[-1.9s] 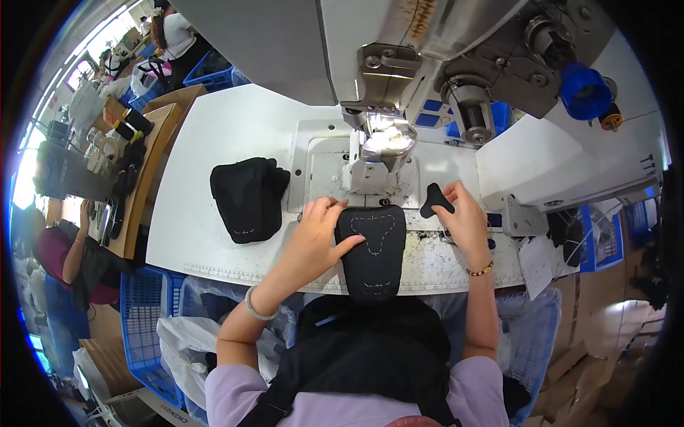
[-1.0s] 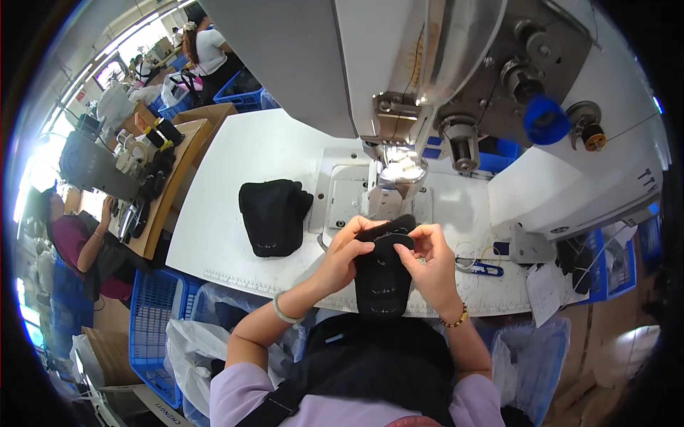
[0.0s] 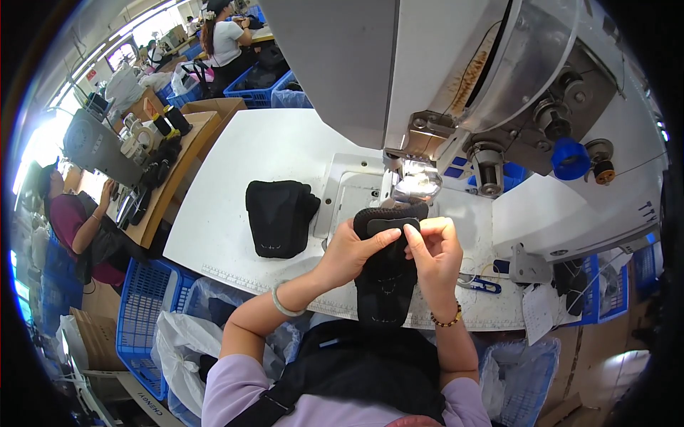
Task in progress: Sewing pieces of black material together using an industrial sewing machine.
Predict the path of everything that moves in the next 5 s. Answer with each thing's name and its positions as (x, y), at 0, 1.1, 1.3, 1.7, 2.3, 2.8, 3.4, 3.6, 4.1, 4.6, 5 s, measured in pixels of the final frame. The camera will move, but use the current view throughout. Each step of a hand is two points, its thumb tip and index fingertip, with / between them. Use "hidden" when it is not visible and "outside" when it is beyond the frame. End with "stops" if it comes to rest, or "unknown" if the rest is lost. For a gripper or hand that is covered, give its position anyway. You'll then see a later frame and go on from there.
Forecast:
black mesh shoe tongue piece: (387, 259) (392, 205) (390, 206) (394, 211) (390, 213) (391, 208) (393, 202) (395, 203) (394, 193) (400, 196) (393, 195)
small black T-shaped patch: (392, 230) (386, 181) (386, 182) (390, 186) (383, 183) (381, 180) (381, 177) (381, 178) (378, 177) (367, 180) (372, 177)
left hand: (394, 231)/(399, 229) (379, 166)/(391, 171) (381, 165)/(393, 168) (385, 171)/(393, 176) (389, 177)/(394, 179) (387, 175)/(393, 170) (384, 170)/(394, 165) (384, 167)/(395, 166) (383, 169)/(387, 168) (384, 174)/(393, 178) (381, 188)/(384, 188)
right hand: (408, 231)/(421, 232) (400, 226)/(401, 194) (400, 219)/(402, 191) (405, 218)/(408, 198) (405, 226)/(404, 202) (415, 228)/(403, 194) (419, 229)/(403, 204) (424, 227)/(408, 201) (436, 219)/(425, 201) (446, 212)/(449, 198) (437, 194)/(447, 200)

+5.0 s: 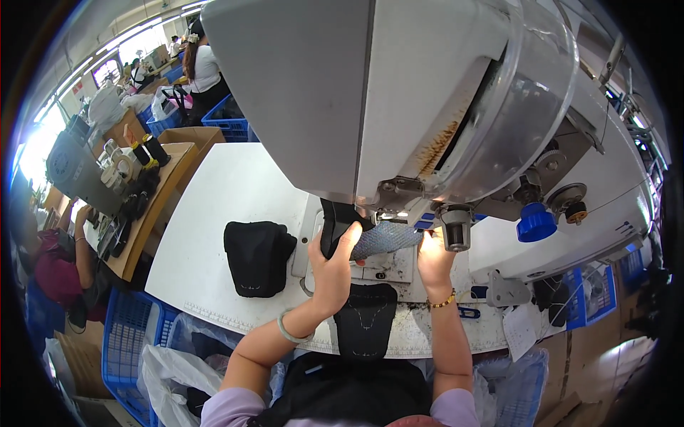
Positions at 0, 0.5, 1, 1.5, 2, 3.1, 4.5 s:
small black T-shaped patch: (347, 218) (344, 230) (351, 240) (355, 239) (387, 251) hidden hidden
left hand: (356, 230)/(359, 229) (352, 218)/(357, 209) (363, 233)/(365, 228) (321, 244)/(323, 228) (366, 257)/(378, 247) (347, 228)/(361, 222) (350, 247)/(363, 229)
right hand: (412, 229)/(423, 235) (411, 227)/(420, 221) (413, 242)/(422, 233) (396, 256)/(390, 250) (405, 255)/(399, 250) (387, 251)/(386, 238) (386, 246)/(387, 232)

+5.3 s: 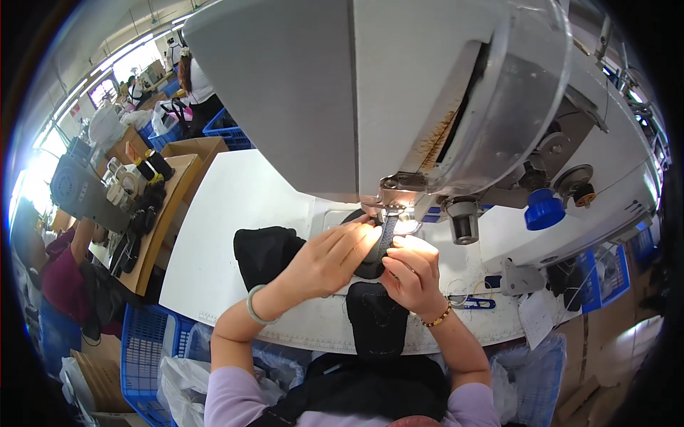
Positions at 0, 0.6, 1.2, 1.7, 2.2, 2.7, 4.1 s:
black mesh shoe tongue piece: (379, 240) (388, 243) (383, 234) (366, 220) (355, 225) (363, 234) (391, 250)
small black T-shaped patch: hidden hidden hidden hidden (359, 218) (363, 217) (365, 237)
left hand: (355, 257)/(377, 234) (367, 251)/(375, 227) (360, 237)/(370, 221) (336, 213)/(344, 201) (359, 202)/(368, 194) (365, 211)/(375, 207) (388, 247)/(390, 240)
right hand: (379, 267)/(385, 257) (399, 261)/(396, 256) (398, 250)/(389, 237) (393, 244)/(393, 228) (395, 244)/(394, 229) (377, 255)/(370, 241) (415, 252)/(412, 243)

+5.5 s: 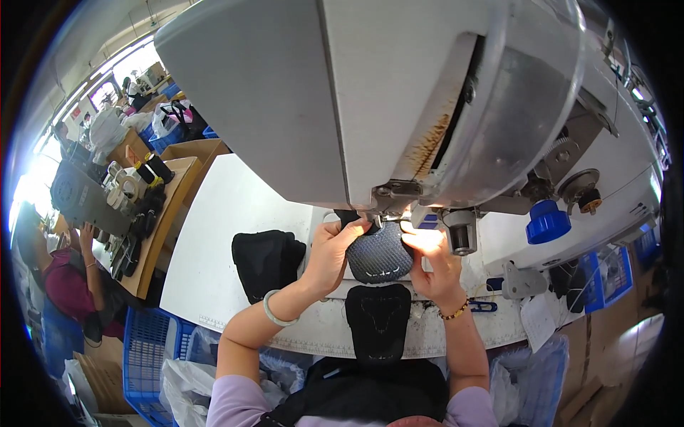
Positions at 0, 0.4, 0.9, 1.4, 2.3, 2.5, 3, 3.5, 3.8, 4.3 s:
black mesh shoe tongue piece: (376, 248) (375, 244) (264, 262) (270, 267) hidden hidden hidden hidden hidden hidden
small black T-shaped patch: (362, 224) (362, 223) (258, 246) hidden hidden hidden hidden hidden hidden hidden
stack of black sewn tongue pieces: (266, 264) (266, 264) (266, 264) (273, 270) (317, 273) (312, 280) (308, 275) (310, 274) (308, 287) (312, 278)
white rubber band: (458, 296) (458, 296) (458, 296) (458, 296) (453, 296) (452, 296) (446, 259) (412, 301) (300, 285) (298, 267)
left hand: (358, 224)/(372, 225) (354, 212)/(362, 209) (247, 243)/(253, 247) (260, 246)/(260, 253) (319, 286)/(300, 240) (322, 284)/(303, 241) (311, 283)/(299, 240) (313, 283)/(297, 248) (321, 280)/(307, 251) (318, 279)/(294, 242)
right hand: (417, 251)/(410, 240) (417, 252)/(410, 239) (406, 267)/(400, 266) (270, 253)/(270, 231) (444, 302)/(453, 300) (452, 291)/(457, 291) (466, 245)/(456, 236) (407, 285)/(410, 272) (316, 286)/(293, 256) (316, 282)/(302, 243)

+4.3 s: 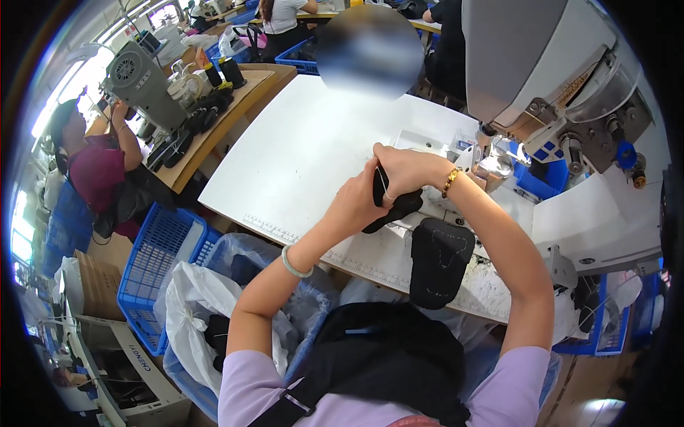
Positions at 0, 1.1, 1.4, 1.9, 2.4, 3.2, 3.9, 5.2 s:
stack of black sewn tongue pieces: (389, 199) (294, 229) (205, 325) (234, 353) hidden hidden hidden hidden
white rubber band: (382, 181) (296, 234) (216, 332) hidden hidden hidden hidden hidden
left hand: (389, 204)/(379, 160) (297, 239)/(293, 216) (193, 337)/(191, 312) (240, 373)/(240, 365) (335, 239)/(340, 231) (390, 172)/(387, 181) stops
right hand: (390, 204)/(385, 165) (378, 197)/(372, 196) (446, 230)/(437, 230) (470, 256)/(463, 251) (508, 228)/(509, 221) (538, 165)/(547, 160) (547, 163)/(555, 161) (562, 171)/(566, 167)

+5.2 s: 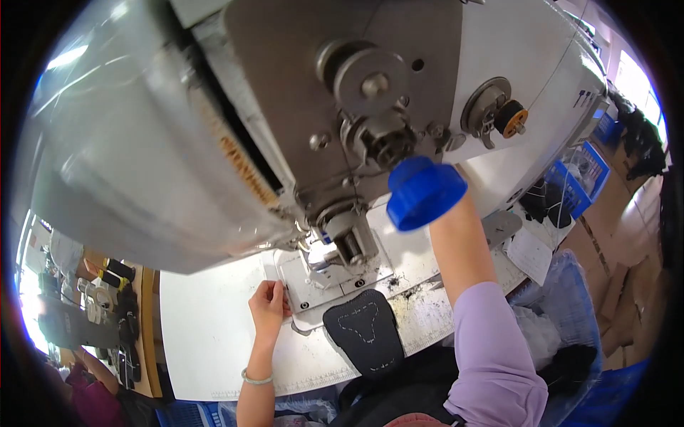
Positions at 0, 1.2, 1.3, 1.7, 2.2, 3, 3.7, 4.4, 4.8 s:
stack of small black T-shaped patches: hidden (406, 267) (406, 256) (399, 239) (394, 237) (394, 242) stops
small black T-shaped patch: hidden hidden hidden hidden hidden (397, 228) (363, 320) (358, 317) (370, 313)
left hand: (279, 282)/(284, 290) (408, 262)/(393, 251) (410, 248)/(393, 246) (398, 292)/(390, 278) (344, 336)/(316, 316) (353, 328)/(338, 307) (349, 331)/(343, 306) (350, 324)/(342, 308) (365, 318)/(353, 313)
right hand: (426, 135)/(427, 125) (408, 248)/(395, 231) (405, 236)/(395, 226) (391, 223)/(388, 221) (396, 240)/(393, 212) (404, 239)/(409, 232) (372, 332)/(373, 329) (375, 327)/(377, 325) (381, 322)/(382, 321)

